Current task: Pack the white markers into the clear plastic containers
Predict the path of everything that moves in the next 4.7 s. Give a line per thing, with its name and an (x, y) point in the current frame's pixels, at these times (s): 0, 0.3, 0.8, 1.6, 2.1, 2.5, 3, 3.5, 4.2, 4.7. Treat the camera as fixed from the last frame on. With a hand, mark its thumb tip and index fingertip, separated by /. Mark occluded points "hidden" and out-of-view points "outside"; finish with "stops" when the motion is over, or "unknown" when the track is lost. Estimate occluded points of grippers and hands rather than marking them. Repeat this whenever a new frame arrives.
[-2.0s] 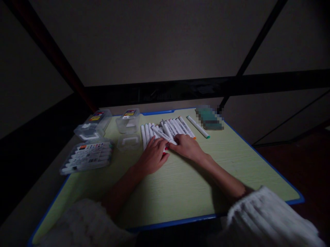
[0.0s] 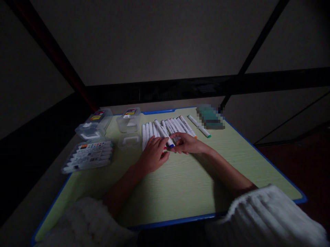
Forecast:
white marker with blue cap: (167, 131) (167, 131) (166, 131) (165, 135) (167, 140) (169, 139) (170, 140) (169, 139) stops
left hand: (168, 153)/(170, 140) (167, 151)/(169, 140) (166, 151)/(169, 140) (166, 150)/(169, 140) (167, 151)/(171, 141) (161, 152)/(172, 144) (156, 148)/(165, 139) (160, 148)/(166, 140) (163, 151)/(161, 136) (163, 149)/(162, 138)
right hand: (170, 152)/(169, 141) (169, 151)/(168, 140) (168, 149)/(166, 140) (167, 142)/(169, 147) (173, 142)/(171, 146) (174, 141)/(168, 140) (171, 143)/(163, 138) (167, 144)/(163, 135) (167, 142)/(163, 134) (167, 153)/(162, 137)

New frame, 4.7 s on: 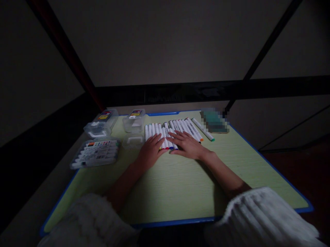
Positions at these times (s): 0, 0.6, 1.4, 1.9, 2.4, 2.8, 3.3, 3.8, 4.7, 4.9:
clear plastic container with hinged lid: (135, 126) (135, 126) (135, 126) (135, 129) (136, 128) (136, 129) (135, 129) (135, 129) (133, 132) (133, 133)
left hand: (166, 150)/(166, 139) (151, 156)/(151, 140) (149, 141)/(149, 135) (135, 140)/(130, 128) (141, 149)/(131, 131) (141, 148)/(130, 131) (142, 147)/(130, 131) (143, 147)/(133, 136) (130, 141)/(128, 145) (126, 144)/(127, 144)
right hand: (170, 155)/(166, 138) (172, 151)/(169, 136) (156, 183)/(163, 180) (155, 185)/(162, 183) (154, 184)/(159, 181) stops

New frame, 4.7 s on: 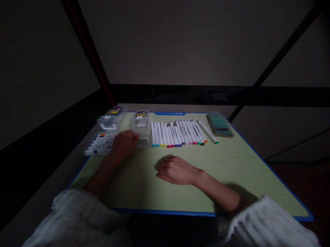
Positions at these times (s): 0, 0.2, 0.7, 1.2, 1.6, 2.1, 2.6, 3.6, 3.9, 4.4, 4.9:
clear plastic container with hinged lid: (141, 127) (141, 128) (141, 133) (141, 134) (140, 133) (140, 133) (140, 133) (139, 133) (140, 133) (141, 134) (143, 135)
white marker with teal cap: (156, 134) (156, 134) (156, 134) (156, 134) (156, 134) (156, 134) (157, 143) (159, 149) (163, 145) (173, 138) (173, 143)
left hand: (138, 135)/(135, 139) (134, 138)/(134, 138) (136, 133)/(133, 142) (129, 128)/(129, 128) (125, 130)/(133, 124) (130, 133)/(136, 124) (130, 133)/(136, 125) (131, 133)/(136, 125) (131, 133)/(136, 125) (132, 134)/(138, 126) (133, 136)/(139, 127)
right hand: (157, 176)/(161, 174) (157, 177)/(161, 174) (157, 177)/(161, 175) (158, 171)/(162, 169) (163, 151)/(161, 142) (160, 153)/(157, 142) (160, 161)/(158, 155) (161, 159)/(166, 162) (166, 152)/(169, 153) (177, 143)/(176, 140) (178, 153)/(176, 148)

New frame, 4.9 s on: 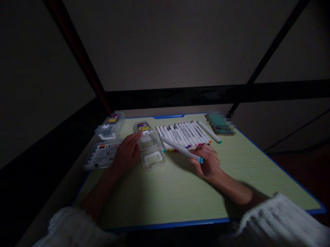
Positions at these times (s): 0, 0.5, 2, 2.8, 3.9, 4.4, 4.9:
white marker with teal cap: (181, 149) (175, 158) (165, 149) (159, 148) (156, 144) stops
right hand: (191, 160)/(188, 154) (185, 171)/(181, 164) (174, 159)/(172, 155) (170, 164)/(162, 155) (166, 154)/(158, 149) (165, 153)/(157, 148) (164, 153)/(156, 145)

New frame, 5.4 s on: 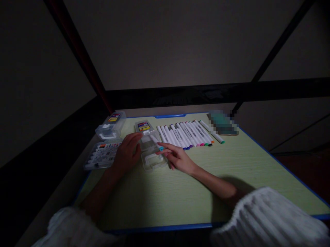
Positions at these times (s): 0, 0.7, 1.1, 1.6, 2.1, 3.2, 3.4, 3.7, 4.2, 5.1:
left hand: (138, 144)/(144, 136) (139, 146)/(145, 137) (145, 148)/(150, 145) (147, 149)/(157, 136) (148, 149)/(156, 135) (148, 150)/(156, 136) (144, 151)/(155, 140) (139, 148)/(141, 138) (142, 147)/(142, 135) (143, 146)/(145, 137)
right hand: (164, 154)/(157, 144) (164, 153)/(159, 144) (166, 152)/(160, 146) (167, 153)/(160, 145) (167, 154)/(160, 143) (168, 150)/(164, 144) (169, 148)/(165, 143) (176, 143)/(171, 141) (171, 151)/(173, 146) (170, 149)/(174, 147)

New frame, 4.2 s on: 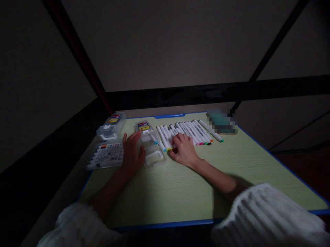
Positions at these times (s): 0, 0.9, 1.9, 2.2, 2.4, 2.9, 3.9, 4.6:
white marker with yellow cap: (162, 138) (165, 137) (169, 136) (169, 137) (170, 137) (169, 139) (179, 148) (164, 149)
right hand: (171, 150)/(173, 145) (169, 148)/(173, 146) (173, 144)/(174, 143) (173, 143)/(173, 143) (173, 144)/(173, 143) (170, 148)/(170, 145) (175, 159)/(174, 157) (170, 161)/(169, 159)

